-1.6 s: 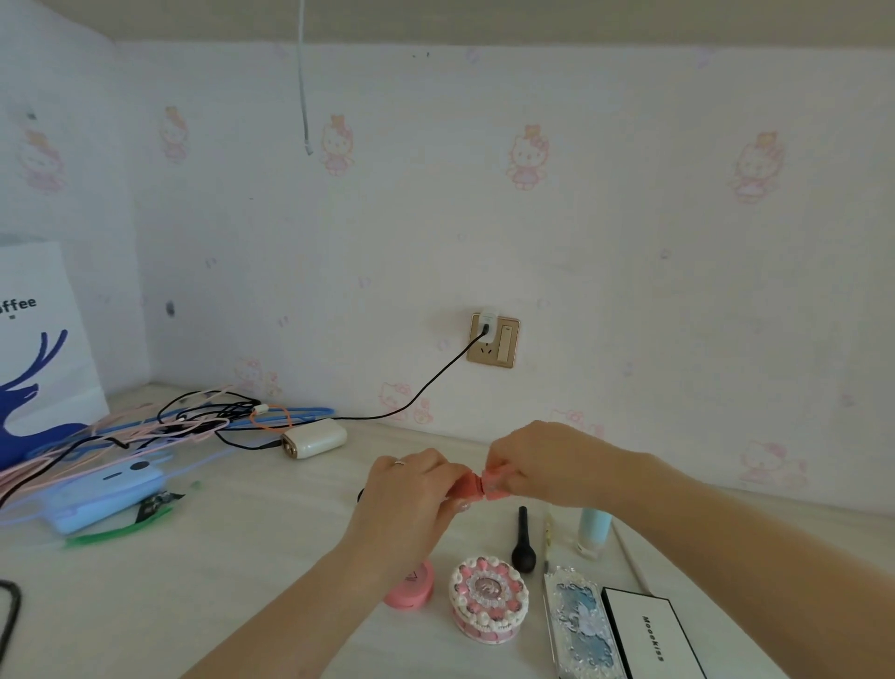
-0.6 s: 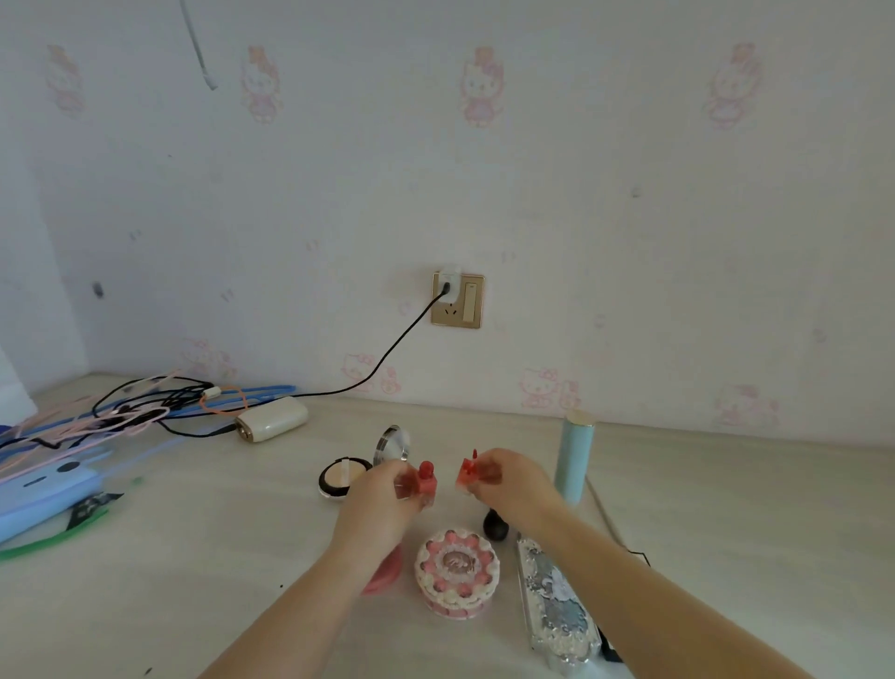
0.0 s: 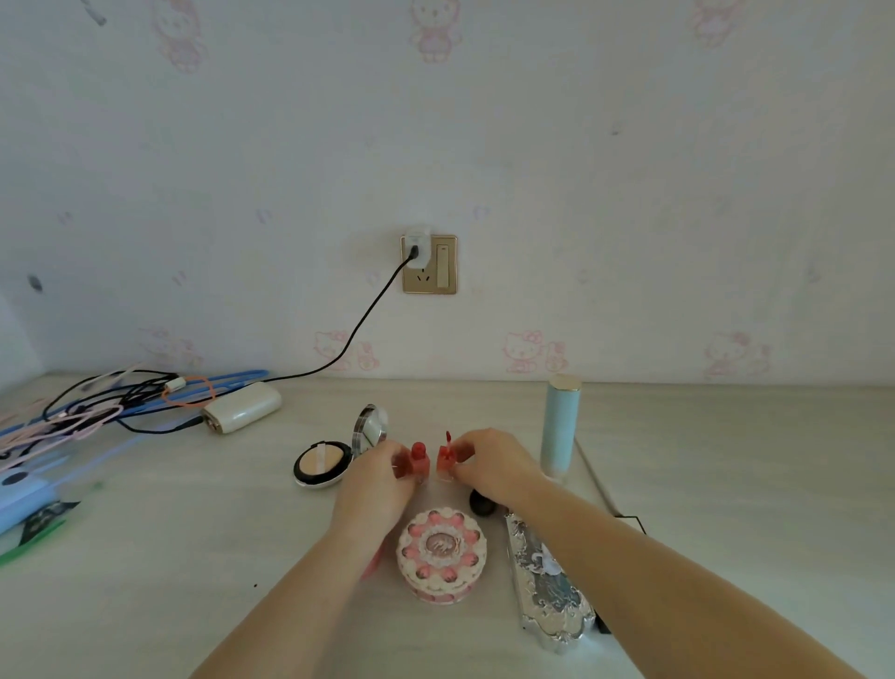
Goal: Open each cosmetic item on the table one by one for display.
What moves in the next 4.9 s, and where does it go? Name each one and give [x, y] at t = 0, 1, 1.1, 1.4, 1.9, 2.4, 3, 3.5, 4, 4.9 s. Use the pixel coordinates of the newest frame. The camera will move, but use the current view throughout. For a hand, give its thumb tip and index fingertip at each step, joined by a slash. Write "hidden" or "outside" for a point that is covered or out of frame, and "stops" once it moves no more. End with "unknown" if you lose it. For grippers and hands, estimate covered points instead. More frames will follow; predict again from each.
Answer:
light blue pump bottle: [557, 448] [557, 448] [557, 448] [557, 448] [555, 453] [566, 434] [547, 383] [515, 393] [542, 421] [549, 426]
light blue bottle cap: [562, 400] [562, 400] [562, 400] [562, 400] [563, 400] [578, 378] [747, 158] [588, 388] [577, 445] [578, 451]
left hand: [425, 450]/[416, 462] [399, 479]/[385, 449] [384, 473]/[374, 449] [468, 430]/[469, 404] [566, 440]/[544, 403] [581, 417]/[568, 401] [556, 384]/[547, 360] [527, 393]/[511, 377] [551, 420]/[532, 398] [553, 428]/[532, 403]
right hand: [445, 458]/[446, 452] [462, 456]/[459, 421] [473, 460]/[465, 425] [581, 415]/[582, 398] [557, 418]/[562, 376] [556, 398]/[569, 366] [700, 181]/[711, 148] [581, 390]/[577, 351] [571, 450]/[564, 407] [573, 459]/[568, 411]

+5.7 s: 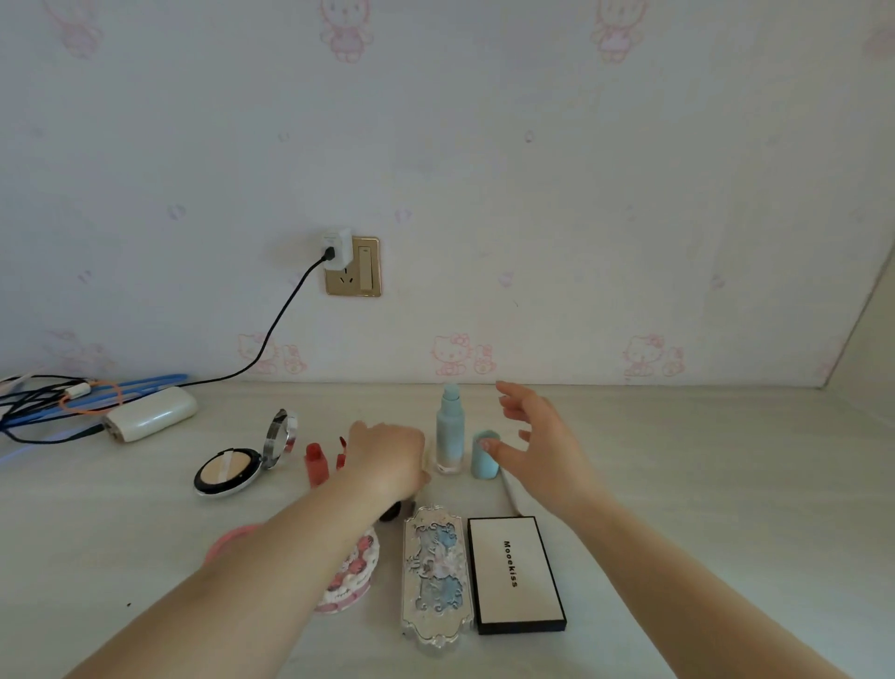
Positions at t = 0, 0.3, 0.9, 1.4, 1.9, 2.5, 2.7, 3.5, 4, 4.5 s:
thin yellow makeup brush: hidden hidden [392, 375] [380, 412] [357, 472] [360, 501] [421, 487] [561, 481] [557, 489] [556, 495]
small clear brush cap: hidden hidden [411, 333] [408, 366] [408, 384] [528, 318] [540, 361] [595, 444] hidden hidden
left hand: [428, 460]/[411, 457] [422, 460]/[413, 467] [387, 389]/[369, 412] [395, 417]/[392, 423] [388, 427]/[392, 437] [383, 459]/[392, 466] [438, 438]/[452, 442] [562, 458]/[569, 447] [567, 460]/[559, 445] [568, 459]/[560, 444]
right hand: [482, 439]/[494, 379] [490, 443]/[503, 385] [465, 382]/[470, 348] [391, 385]/[392, 370] [389, 401]/[392, 395] [510, 330]/[512, 323] [530, 363]/[528, 357] [586, 447]/[601, 438] [580, 460]/[584, 441] [577, 463]/[581, 449]

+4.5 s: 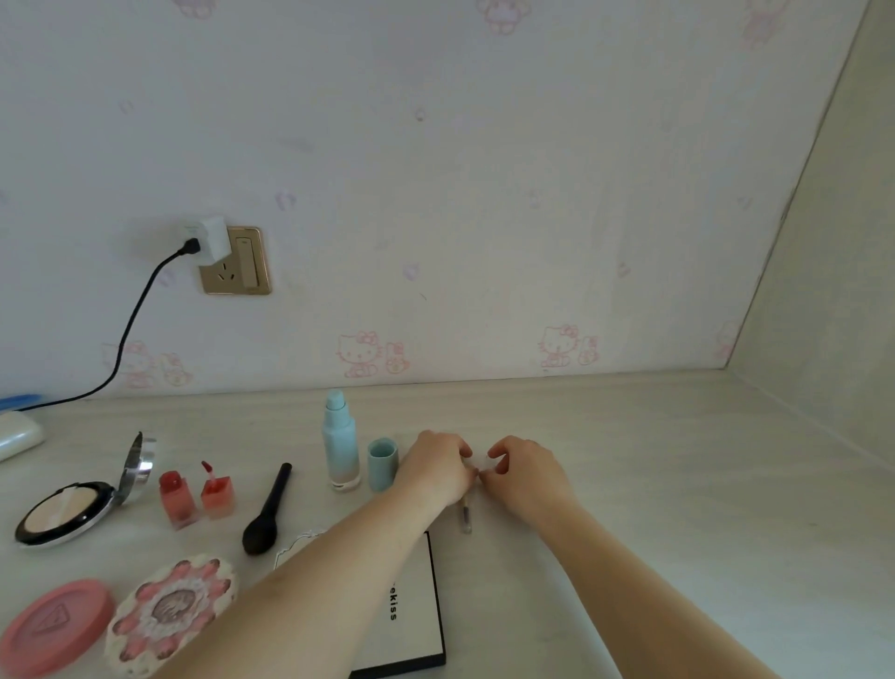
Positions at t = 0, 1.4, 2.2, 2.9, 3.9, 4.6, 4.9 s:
thin yellow makeup brush: [463, 501] hidden hidden hidden [465, 468] stops
black powder brush: [268, 511] [268, 511] [305, 468] [345, 432] [528, 472] [534, 473] [535, 476]
slim pale pink eyeshadow brush: [396, 509] [396, 509] [428, 474] [456, 443] [569, 469] stops
left hand: [476, 461]/[470, 444] [290, 470]/[310, 467] [270, 493]/[290, 482] [346, 440]/[366, 412] [548, 486]/[534, 451] [558, 478]/[541, 454] [541, 476]/[529, 454]
right hand: [483, 465]/[490, 448] [409, 480]/[416, 464] [416, 486]/[415, 461] [454, 449]/[467, 417] [572, 477]/[570, 471] [566, 473]/[570, 458] [573, 462]/[575, 449]

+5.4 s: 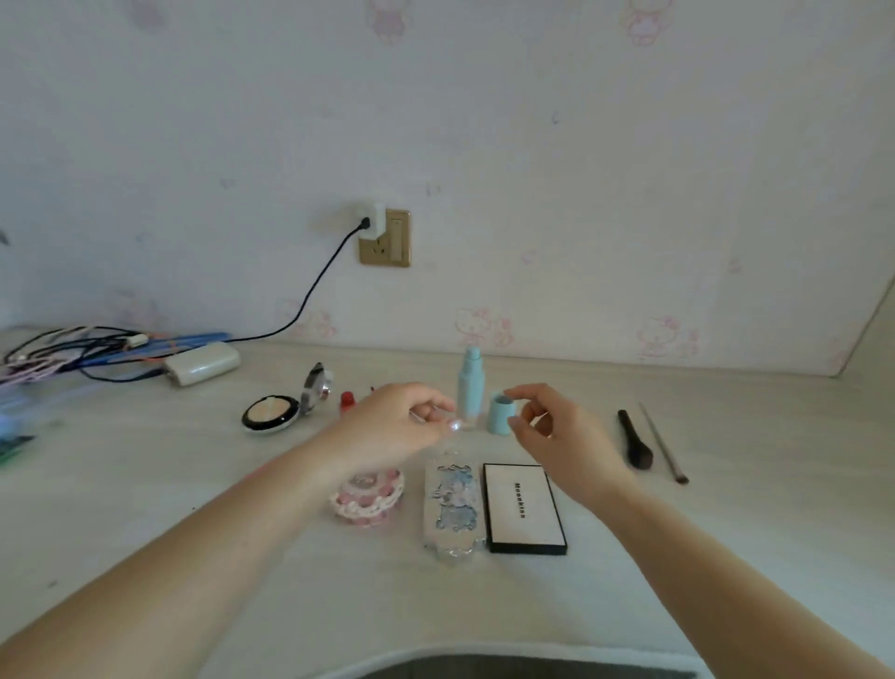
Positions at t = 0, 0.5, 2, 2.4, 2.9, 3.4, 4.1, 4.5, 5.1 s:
round pink blush compact: [281, 479] [281, 479] hidden [226, 439] [218, 455] [240, 474] [247, 477] [246, 471] [232, 480]
pink and white cake-shaped compact: [368, 494] [368, 494] [368, 494] [368, 494] [368, 494] [368, 494] [368, 494] [362, 488] [345, 473]
left hand: [461, 421]/[465, 406] [243, 496]/[249, 456] [202, 402]/[237, 394] [181, 419]/[224, 424] [196, 455]/[186, 440] [231, 507]/[227, 477] [236, 509]/[224, 493] [255, 490]/[245, 440] [303, 456]/[329, 468]
right hand: [510, 415]/[501, 396] [315, 467]/[300, 437] [207, 408]/[236, 426] [240, 393]/[248, 420] [282, 423]/[267, 436] [285, 435]/[272, 447] [320, 409]/[309, 415] [347, 504]/[335, 441] [338, 519]/[309, 417]

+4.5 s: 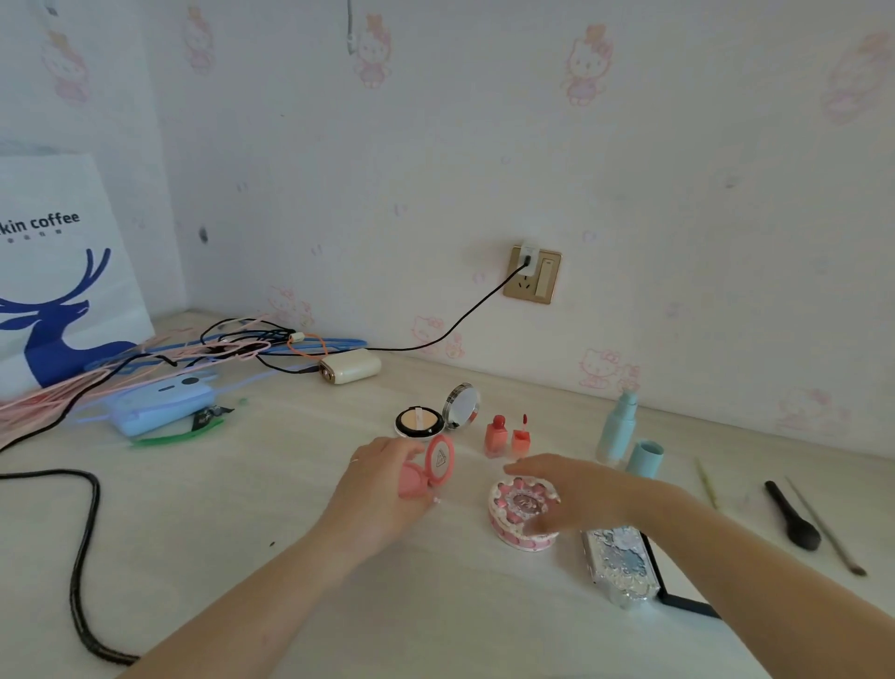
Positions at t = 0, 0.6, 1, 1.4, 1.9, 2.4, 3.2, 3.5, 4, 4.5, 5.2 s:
pink and white cake-shaped compact: [524, 511] [531, 496] [545, 498] [526, 485] [524, 500] [514, 498] stops
ornate silver eyeshadow palette: [620, 563] [620, 563] [620, 563] [620, 563] [620, 563] [620, 563] [620, 563] [620, 563] [620, 563] [620, 563] [629, 531]
left hand: [436, 493]/[425, 445] [491, 470]/[504, 486] [526, 464]/[556, 490] [524, 459]/[554, 474] [494, 462]/[536, 484] [534, 521]/[520, 490] [529, 529]/[488, 502] [519, 525]/[479, 499] [512, 539]/[473, 468] [585, 553]/[562, 487] [611, 562]/[587, 470]
right hand: [522, 525]/[501, 461] [530, 538]/[501, 435] [531, 522]/[509, 441] [508, 466]/[503, 448] [549, 443]/[532, 431] [568, 425]/[550, 429] [555, 430]/[533, 432] [552, 428]/[535, 435] [585, 429]/[575, 441] [615, 512]/[623, 490] [618, 538]/[631, 525]

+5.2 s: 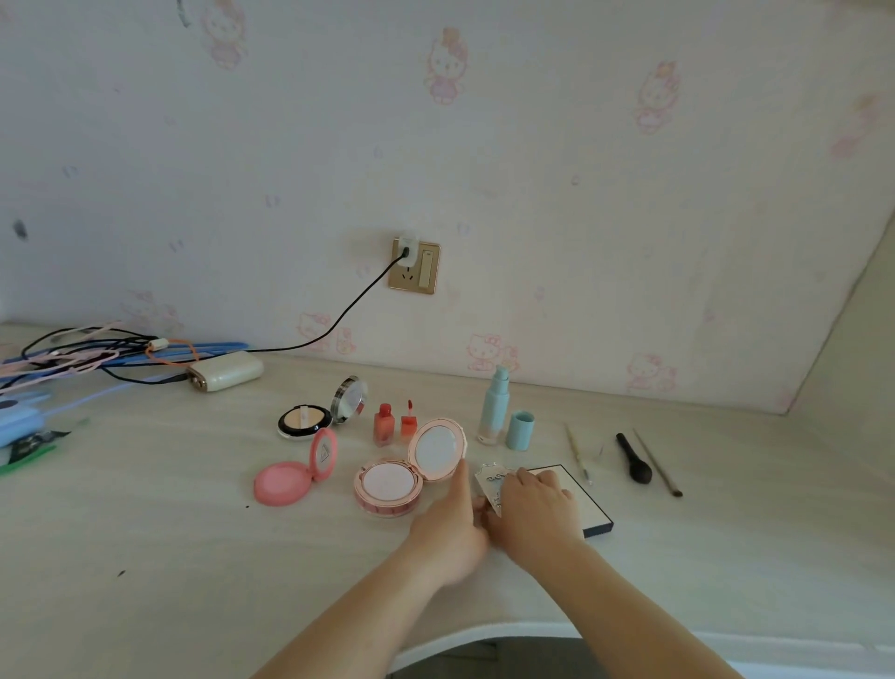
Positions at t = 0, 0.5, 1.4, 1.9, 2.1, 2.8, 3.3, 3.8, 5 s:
ornate silver eyeshadow palette: [495, 490] [526, 475] [530, 478] [523, 443] [519, 446] [539, 504] [522, 495] [512, 492] [503, 474]
white Moonkiss palette with black edges: [572, 501] [572, 501] [572, 501] [572, 501] [572, 501] [572, 501] [572, 501] [572, 501] [702, 452]
left hand: [485, 522]/[465, 443] [527, 494]/[549, 494] [513, 439]/[531, 467] [515, 452]/[523, 435] [510, 451]/[528, 443] [491, 495]/[500, 477] [490, 501]/[505, 473] [481, 495]/[499, 479] [569, 484]/[581, 471]
right hand: [495, 501]/[508, 488] [531, 475]/[528, 490] [546, 520]/[507, 439] [507, 471]/[499, 440] [510, 464]/[499, 458] [570, 464]/[566, 508] [544, 450]/[555, 489] [540, 451]/[538, 473] [582, 497]/[595, 451]

